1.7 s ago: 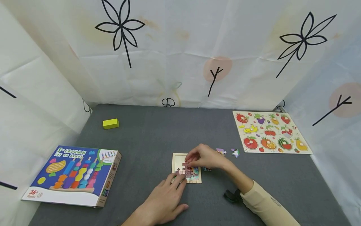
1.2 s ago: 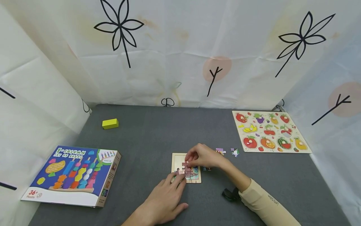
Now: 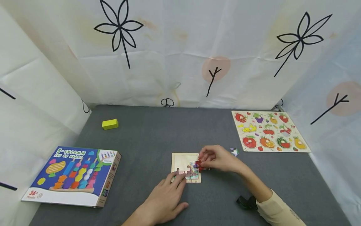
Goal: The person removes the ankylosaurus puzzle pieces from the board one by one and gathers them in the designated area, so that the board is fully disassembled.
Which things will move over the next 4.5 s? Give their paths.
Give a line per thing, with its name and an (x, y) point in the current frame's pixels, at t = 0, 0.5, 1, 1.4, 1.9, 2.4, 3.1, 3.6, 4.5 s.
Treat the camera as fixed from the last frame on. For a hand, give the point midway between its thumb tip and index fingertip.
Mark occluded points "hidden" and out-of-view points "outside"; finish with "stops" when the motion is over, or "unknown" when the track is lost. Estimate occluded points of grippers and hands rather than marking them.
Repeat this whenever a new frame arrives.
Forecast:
red jigsaw piece: (200, 166) (212, 165) (222, 166) stops
right hand: (199, 164) (214, 164) (222, 164) (222, 164) (222, 165) (222, 163) (210, 164) (198, 167) (191, 169)

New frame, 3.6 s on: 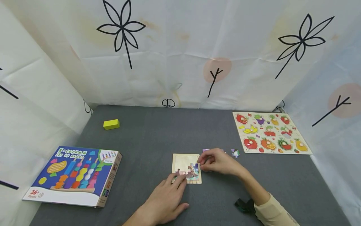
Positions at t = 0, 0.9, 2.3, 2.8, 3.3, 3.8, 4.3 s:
purple and blue jigsaw piece: (195, 168) (194, 167) (194, 167) (212, 168) (232, 167) (239, 167) (238, 167)
right hand: (199, 167) (192, 170) (193, 168) (211, 168) (232, 167) (238, 167) (237, 167)

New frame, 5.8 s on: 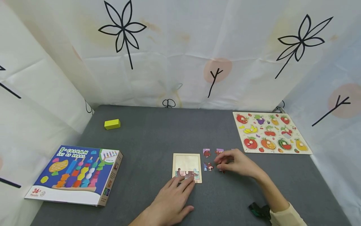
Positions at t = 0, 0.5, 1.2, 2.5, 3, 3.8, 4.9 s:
teal and red corner jigsaw piece: (179, 173) (179, 173) (178, 174) (181, 172) (195, 174) (211, 187) (209, 188)
right hand: (217, 167) (199, 169) (180, 172) (181, 169) (197, 169) (212, 184) (208, 181)

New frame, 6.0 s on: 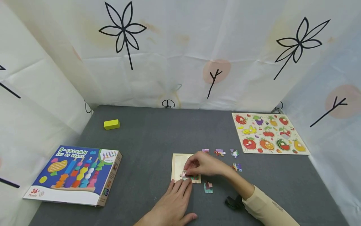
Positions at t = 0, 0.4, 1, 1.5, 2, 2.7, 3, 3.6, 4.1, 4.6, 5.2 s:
red jigsaw piece with green edge: (186, 176) (186, 176) (186, 176) (186, 177) (193, 175) (217, 183) (223, 184) (226, 188) stops
right hand: (185, 174) (183, 174) (183, 174) (184, 175) (192, 173) (216, 181) (222, 183) (224, 186) (224, 185) (217, 178) (200, 175)

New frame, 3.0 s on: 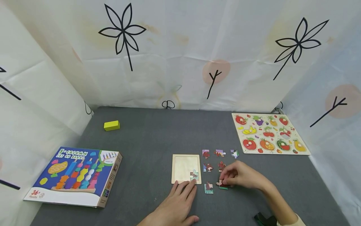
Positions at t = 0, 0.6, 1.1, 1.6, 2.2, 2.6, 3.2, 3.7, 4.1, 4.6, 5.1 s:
green and red corner jigsaw piece: (195, 176) (195, 176) (195, 176) (195, 176) (195, 176) (194, 176) (194, 176) (194, 176) (203, 174) (225, 175) (241, 184)
right hand: (222, 183) (224, 187) (224, 186) (217, 179) (201, 176) (197, 173) (195, 174) (195, 174) (205, 172) (227, 173) (241, 181)

